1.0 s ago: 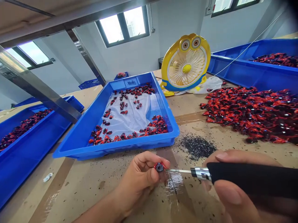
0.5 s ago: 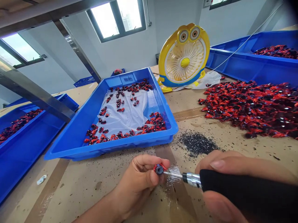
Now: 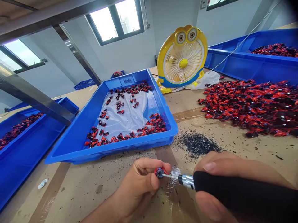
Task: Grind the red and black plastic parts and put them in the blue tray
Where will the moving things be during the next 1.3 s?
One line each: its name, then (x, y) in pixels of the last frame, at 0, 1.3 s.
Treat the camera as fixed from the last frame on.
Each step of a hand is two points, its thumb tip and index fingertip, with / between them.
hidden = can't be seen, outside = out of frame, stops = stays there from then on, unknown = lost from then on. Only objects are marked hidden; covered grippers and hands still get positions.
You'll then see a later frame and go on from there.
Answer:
black handheld rotary grinder: (240, 192) (228, 204)
left hand: (159, 177)/(157, 166) (168, 179)/(159, 167)
right hand: (194, 183)/(202, 171) (183, 191)/(191, 179)

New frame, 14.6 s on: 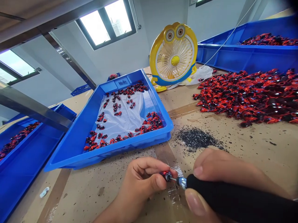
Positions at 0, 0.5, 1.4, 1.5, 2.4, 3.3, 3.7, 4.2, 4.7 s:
small red and black plastic part: (167, 175) (166, 173) (165, 175) (166, 176) (164, 172) (162, 169) stops
black handheld rotary grinder: (235, 198) (249, 201) (247, 196) (246, 196) (248, 193) (244, 190) (238, 184) (233, 184) (233, 182)
left hand: (167, 179)/(167, 171) (162, 173)/(167, 170) (162, 181)/(164, 172) (163, 181)/(164, 171) (164, 173)/(163, 165) (167, 171)/(162, 163) (167, 172)/(164, 163) (167, 170)/(163, 161) (167, 170)/(162, 162)
right hand: (187, 182)/(196, 182) (192, 192)/(205, 179) (194, 180)/(202, 174) (194, 179)/(200, 178) (176, 180)/(196, 164) (185, 175)/(199, 165) (174, 168)/(185, 158) (172, 170)/(181, 162) (183, 173)/(188, 165)

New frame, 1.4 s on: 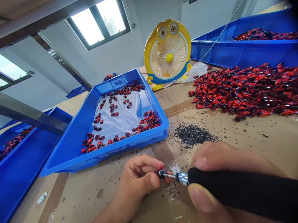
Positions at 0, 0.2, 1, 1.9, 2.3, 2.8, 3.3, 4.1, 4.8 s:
small red and black plastic part: (162, 173) (162, 174) (160, 170) (158, 167) stops
black handheld rotary grinder: (237, 189) (237, 189) (237, 186) (235, 183) (230, 177) (225, 178) (226, 176) (225, 175) (228, 177)
left hand: (158, 179)/(161, 170) (160, 179)/(161, 169) (160, 171)/(160, 163) (163, 169)/(158, 161) (163, 170)/(160, 161) (163, 168)/(160, 159) (163, 168)/(158, 160) (162, 166)/(160, 159) (159, 167)/(160, 163)
right hand: (188, 176)/(195, 170) (187, 175)/(194, 174) (169, 177)/(189, 160) (180, 172)/(193, 161) (169, 165)/(180, 155) (167, 167)/(176, 159) (178, 170)/(183, 162) (181, 169)/(187, 161) unknown

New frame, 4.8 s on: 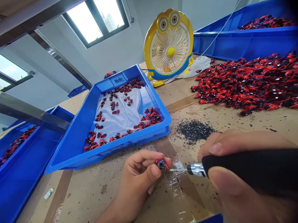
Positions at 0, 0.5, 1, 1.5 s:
black handheld rotary grinder: (237, 173) (241, 175) (234, 176) (231, 180)
left hand: (162, 163)/(163, 159) (166, 164)/(161, 159) (168, 167)/(163, 160) (170, 169)/(163, 159)

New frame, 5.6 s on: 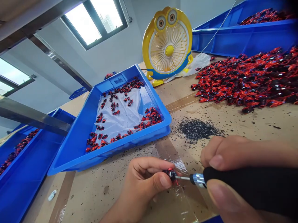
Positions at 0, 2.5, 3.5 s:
small red and black plastic part: (171, 175) (147, 152) (148, 152)
black handheld rotary grinder: (244, 186) (197, 189) (195, 191)
left hand: (170, 177)/(172, 170) (142, 148)/(153, 150) (141, 144)/(158, 157)
right hand: (201, 171)/(212, 169) (151, 199)/(164, 179) (150, 197)/(162, 182)

